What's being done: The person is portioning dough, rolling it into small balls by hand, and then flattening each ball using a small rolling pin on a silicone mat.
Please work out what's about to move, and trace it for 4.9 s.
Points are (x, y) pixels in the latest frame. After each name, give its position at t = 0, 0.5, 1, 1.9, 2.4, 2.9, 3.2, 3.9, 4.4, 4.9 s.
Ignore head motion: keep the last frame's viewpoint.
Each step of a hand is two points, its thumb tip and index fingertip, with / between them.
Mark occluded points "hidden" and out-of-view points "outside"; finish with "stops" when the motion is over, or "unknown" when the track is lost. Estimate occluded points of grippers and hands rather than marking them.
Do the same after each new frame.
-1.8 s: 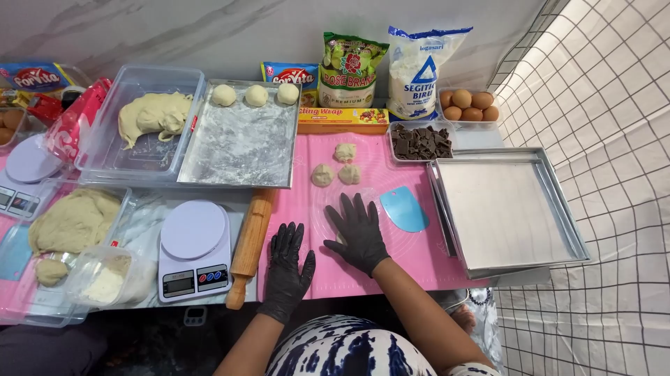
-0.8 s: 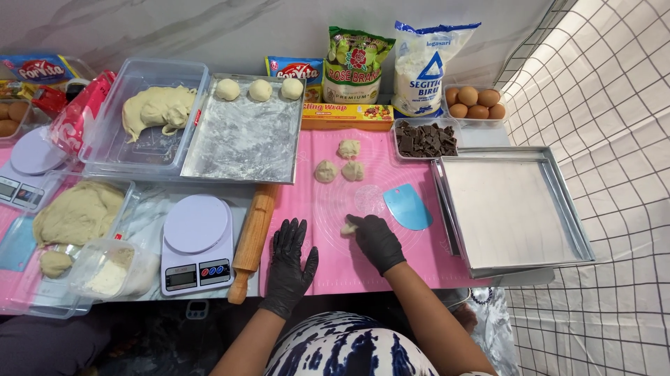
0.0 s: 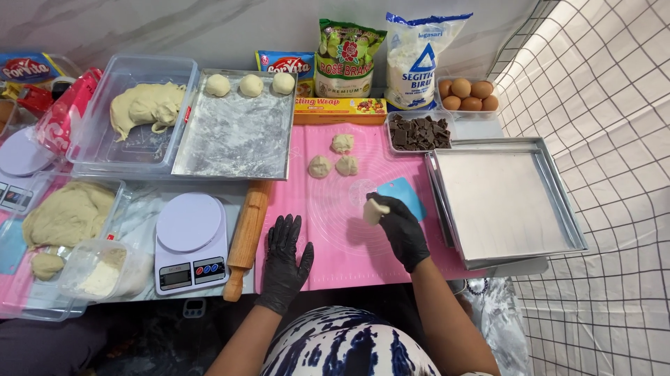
small dough ball: (374, 211) (363, 217) (358, 216) (353, 216) (351, 219) (350, 217) (344, 216) (348, 218) (367, 227) hidden
right hand: (383, 213)/(379, 196) (360, 220)/(365, 200) (356, 224)/(364, 192) (370, 213)/(359, 196) (356, 208)/(355, 187) (340, 212)/(339, 183) (352, 220)/(340, 208) (356, 227)/(343, 216) (354, 215)/(370, 213) (324, 221)/(327, 190)

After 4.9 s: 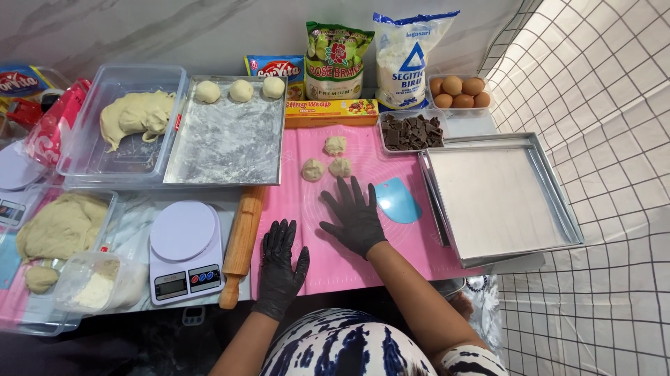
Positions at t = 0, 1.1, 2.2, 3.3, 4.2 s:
small dough ball: hidden (348, 234) (343, 217) (337, 227) hidden
right hand: (320, 223)/(322, 192) (350, 242)/(345, 224) (338, 207)/(339, 182) (352, 231)/(338, 221) (315, 229)/(317, 196)

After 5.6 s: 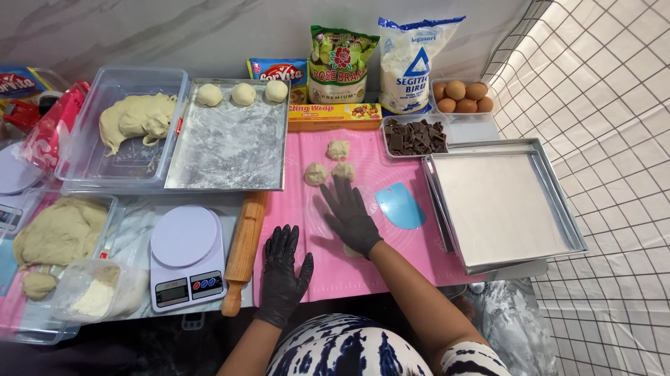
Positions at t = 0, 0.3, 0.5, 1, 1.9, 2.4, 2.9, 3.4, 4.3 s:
small dough ball: (352, 251) (361, 244) (353, 247) (351, 250) (315, 266) (321, 272) (328, 278) (335, 285) (341, 285)
left hand: (309, 257)/(296, 229) (310, 256)/(299, 231) (310, 257)/(299, 232) (310, 256)/(300, 231) (341, 287)/(317, 230) (319, 247)/(337, 230) (328, 250)/(329, 242) (336, 269)/(343, 238) (315, 251)/(338, 229)
right hand: (326, 215)/(324, 185) (376, 199)/(369, 175) (349, 254)/(345, 220) (346, 255)/(347, 239) (306, 278)/(304, 247) (361, 279)/(369, 251) (307, 276)/(300, 240) (362, 233)/(353, 204) (347, 244)/(338, 210)

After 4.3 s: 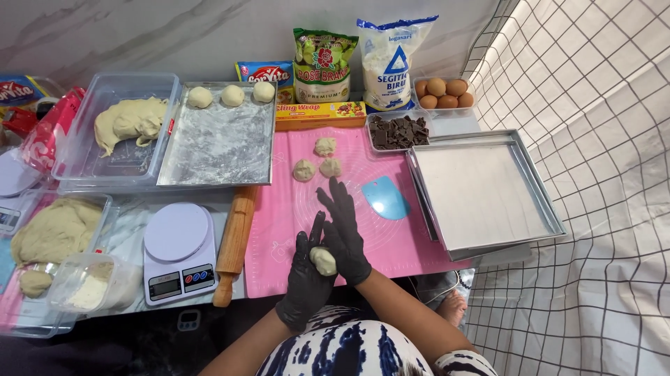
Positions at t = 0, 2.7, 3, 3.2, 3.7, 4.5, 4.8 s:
small dough ball: (323, 261) (307, 262) (307, 250) (309, 247) (314, 241) (299, 271) (296, 269)
left hand: (301, 235)/(323, 214) (289, 227)/(315, 211) (315, 242)/(314, 220) (293, 235)/(311, 217) (309, 240)/(312, 214) (280, 265)/(274, 230) (254, 230)/(274, 210)
right hand: (329, 224)/(320, 193) (296, 270)/(282, 220) (296, 252)/(290, 213) (286, 246)/(270, 226) (304, 238)/(295, 211) (318, 247)/(317, 215) (293, 274)/(282, 249)

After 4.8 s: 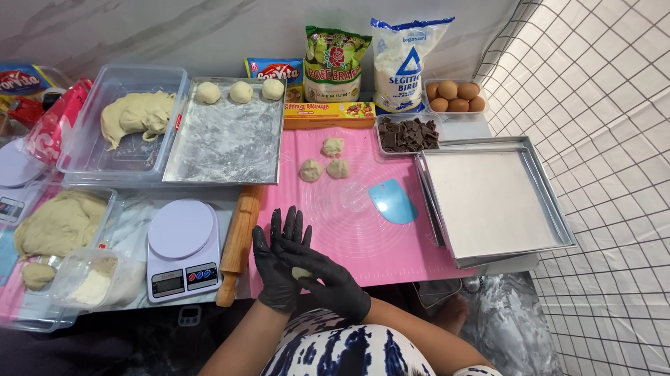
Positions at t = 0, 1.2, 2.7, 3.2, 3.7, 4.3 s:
small dough ball: (301, 273) (322, 235) (311, 250) (306, 272) (296, 253) (310, 253)
left hand: (259, 231)/(280, 210) (289, 227)/(307, 209) (296, 227)/(323, 210) (270, 221)/(285, 199) (279, 217)/(297, 198) (283, 223)/(283, 209)
right hand: (299, 277)/(288, 251) (310, 241)/(308, 210) (324, 246)/(310, 225) (295, 273)/(289, 244) (310, 250)/(309, 222) (303, 247)/(296, 223)

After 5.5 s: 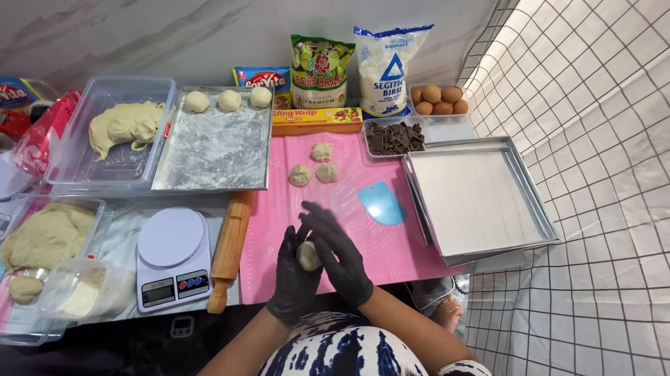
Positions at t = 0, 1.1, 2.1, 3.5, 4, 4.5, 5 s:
small dough ball: (308, 256) (331, 234) stops
left hand: (292, 228)/(312, 214) (248, 286)/(226, 255) (317, 260)/(315, 249) (340, 245)/(338, 241) (361, 256)/(360, 248) (360, 265)/(356, 258) (250, 194)/(251, 170)
right hand: (311, 243)/(298, 218) (335, 183)/(331, 156) (396, 195)/(367, 171) (320, 201)/(322, 175) (341, 189)/(346, 167) (387, 185)/(386, 164) (285, 272)/(288, 254)

